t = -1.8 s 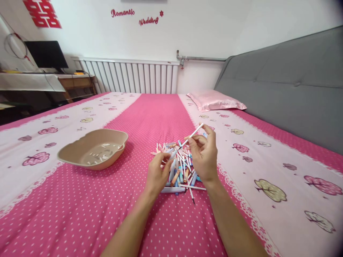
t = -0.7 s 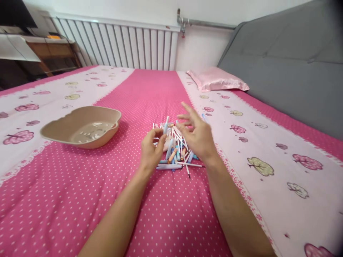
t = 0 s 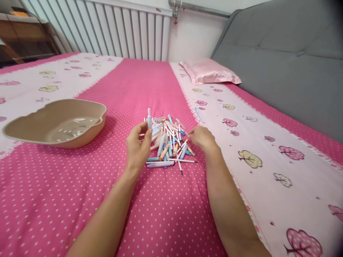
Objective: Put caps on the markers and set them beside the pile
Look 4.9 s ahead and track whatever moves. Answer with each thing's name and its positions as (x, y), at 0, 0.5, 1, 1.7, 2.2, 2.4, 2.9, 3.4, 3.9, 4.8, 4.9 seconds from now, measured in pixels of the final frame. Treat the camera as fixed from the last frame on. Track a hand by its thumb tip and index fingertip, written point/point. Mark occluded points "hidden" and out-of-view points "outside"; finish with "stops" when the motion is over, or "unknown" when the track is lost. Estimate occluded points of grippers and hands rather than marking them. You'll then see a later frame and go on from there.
light blue marker barrel: (150, 123) (147, 122) (148, 123) (148, 123) (147, 123) (146, 122) (140, 121) (143, 123) (141, 122) (136, 123) (136, 123)
left hand: (151, 129)/(151, 123) (150, 129)/(150, 124) (151, 129)/(150, 124) (151, 129)/(150, 124) (151, 129)/(150, 124) (150, 129)/(149, 124) (145, 128)/(143, 122) (147, 129)/(145, 124) (145, 129)/(146, 123) (139, 129)/(140, 124) (139, 129)/(140, 125)
right hand: (189, 136)/(189, 137) (183, 138)/(187, 142) (173, 137)/(176, 141) (185, 135)/(182, 130) (180, 140)/(181, 139) (179, 138)/(176, 135) (167, 142)/(158, 141) (164, 147)/(154, 147) (187, 135)/(180, 133) (165, 137)/(159, 131) (161, 137)/(153, 130)

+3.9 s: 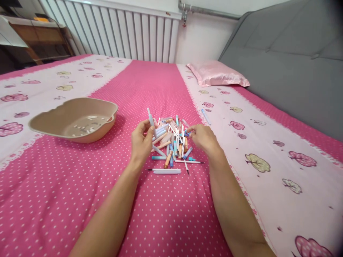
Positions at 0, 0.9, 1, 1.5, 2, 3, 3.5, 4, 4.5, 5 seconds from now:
light blue marker barrel: (151, 121) (146, 121) (145, 121) (146, 120) (147, 121) (147, 120) (148, 121) (152, 121) (166, 128) (167, 130)
turquoise-tipped marker cap: (159, 158) (159, 158) (159, 158) (159, 158) (159, 158) (159, 158) (159, 158) (178, 132) (190, 114) (189, 115)
left hand: (155, 127)/(155, 122) (149, 126)/(150, 122) (148, 126)/(149, 123) (149, 127)/(150, 123) (149, 127)/(150, 123) (150, 127)/(151, 122) (152, 127)/(152, 123) (155, 127)/(155, 122) (164, 133)/(167, 128) (166, 134)/(171, 128)
right hand: (194, 135)/(187, 132) (172, 135)/(166, 130) (168, 135)/(161, 128) (170, 137)/(165, 136) (173, 179)/(171, 168) (179, 146)/(175, 144) (164, 157)/(162, 157) (180, 136)/(177, 133) (190, 116)/(188, 113) (188, 117)/(187, 115)

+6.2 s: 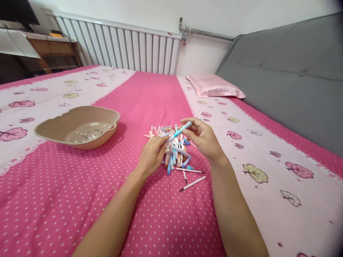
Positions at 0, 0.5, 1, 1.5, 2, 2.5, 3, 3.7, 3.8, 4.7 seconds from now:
light blue marker barrel: (169, 140) (167, 137) (164, 136) (167, 136) (166, 141) (166, 142) (167, 142) (173, 140) (172, 141) (174, 147)
turquoise-tipped marker cap: (182, 129) (207, 120) (197, 131) (191, 129) (188, 131) (185, 132) (183, 131) (176, 123) (176, 123) (176, 127)
left hand: (167, 144)/(172, 140) (165, 142)/(168, 138) (164, 141)/(166, 136) (165, 143)/(167, 137) (167, 144)/(169, 139) (166, 144)/(168, 140) (168, 144)/(171, 140) (173, 146)/(178, 141) (173, 146)/(178, 143) (176, 150)/(180, 147)
right hand: (183, 131)/(181, 123) (209, 117)/(206, 109) (196, 129)/(198, 126) (187, 131)/(189, 126) (185, 135)/(188, 128) (181, 136)/(183, 129) (180, 134)/(181, 127) (176, 134)/(173, 123) (176, 135)/(173, 125) (173, 138)/(171, 127)

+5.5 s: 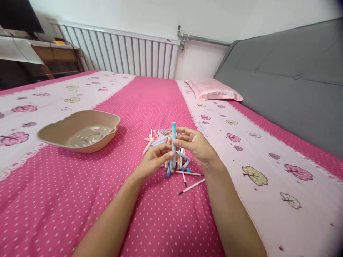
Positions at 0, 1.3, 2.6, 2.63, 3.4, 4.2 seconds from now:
light blue marker barrel: (174, 151) (171, 150) (151, 140) (151, 141) (152, 146) (156, 145)
turquoise-tipped marker cap: (174, 131) (173, 133) (145, 126) (145, 126) (154, 137) (158, 134)
lavender marker: (203, 129) (203, 129) (198, 123) (196, 122) (158, 141) (164, 137)
left hand: (175, 154)/(178, 154) (175, 154)/(175, 161) (155, 139)/(154, 138) (154, 139)/(154, 139) (164, 146)/(164, 142) (167, 142)/(170, 144)
right hand: (173, 141)/(172, 130) (167, 143)/(164, 133) (201, 131)/(199, 131) (198, 130)/(197, 130) (159, 154)/(157, 150) (192, 144)/(188, 138)

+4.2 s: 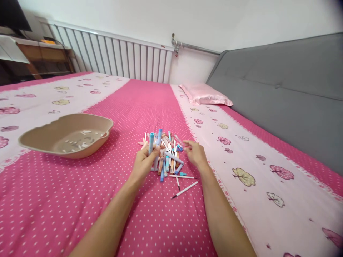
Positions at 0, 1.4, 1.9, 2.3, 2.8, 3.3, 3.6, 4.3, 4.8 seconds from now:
light blue marker barrel: (150, 150) (153, 150) (152, 150) (152, 150) (152, 150) (153, 150) (153, 150) (156, 152) (160, 154)
turquoise-tipped marker cap: (152, 139) (151, 139) (152, 138) (152, 137) (153, 138) (154, 139) (154, 139) (158, 141) (165, 146)
lavender marker: (158, 143) (160, 148) (157, 146) (157, 146) (157, 146) (159, 147) (159, 147) (162, 149) (166, 152)
small blue end plug: hidden hidden (184, 148) (180, 150) (177, 152) (176, 153) (176, 154) (175, 142) (177, 138)
left hand: (161, 147)/(164, 149) (164, 150)/(166, 152) (164, 149)/(164, 150) (163, 149)/(164, 149) (164, 150)/(164, 149) (164, 149)/(167, 149) (164, 150)/(167, 150) (166, 152)/(169, 153) (170, 157)/(172, 160)
right hand: (185, 148)/(182, 142) (180, 152)/(178, 150) (184, 149)/(182, 146) (177, 150)/(173, 148) (175, 154)/(172, 153) (176, 156)/(172, 154) (175, 157)/(173, 153) (177, 141)/(176, 141) (180, 138)/(176, 138)

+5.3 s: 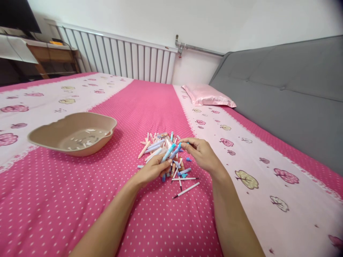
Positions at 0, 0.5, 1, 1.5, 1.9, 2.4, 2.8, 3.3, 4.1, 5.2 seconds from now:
light blue marker barrel: (165, 157) (165, 156) (166, 158) (165, 158) (158, 150) (146, 144) stops
turquoise-tipped marker cap: (171, 149) (170, 148) (172, 151) (170, 152) (160, 138) (142, 134) (143, 133) (145, 133) stops
lavender marker: (173, 154) (173, 153) (174, 155) (172, 157) (166, 147) (154, 146) (159, 144) (180, 140) (199, 137) (201, 138)
small blue end plug: (180, 145) (180, 143) (180, 149) (177, 152) (170, 133) (149, 126) (153, 123) (175, 126) (195, 129) (198, 130)
small turquoise end plug: hidden (190, 141) (179, 142) (173, 147) (160, 131) (140, 127) (140, 126) (144, 126) stops
left hand: (176, 161)/(176, 165) (174, 160)/(176, 164) (175, 162)/(171, 169) (176, 162)/(174, 168) (171, 153)/(173, 155) (157, 143)/(160, 143) (158, 142)/(161, 139) (157, 142)/(160, 142) (157, 141)/(159, 146) (157, 142)/(160, 147)
right hand: (183, 143)/(177, 144) (191, 137)/(184, 132) (179, 141)/(179, 138) (176, 144)/(176, 141) (178, 143)/(182, 132) (158, 167)/(159, 165) (160, 161)/(162, 159) unknown

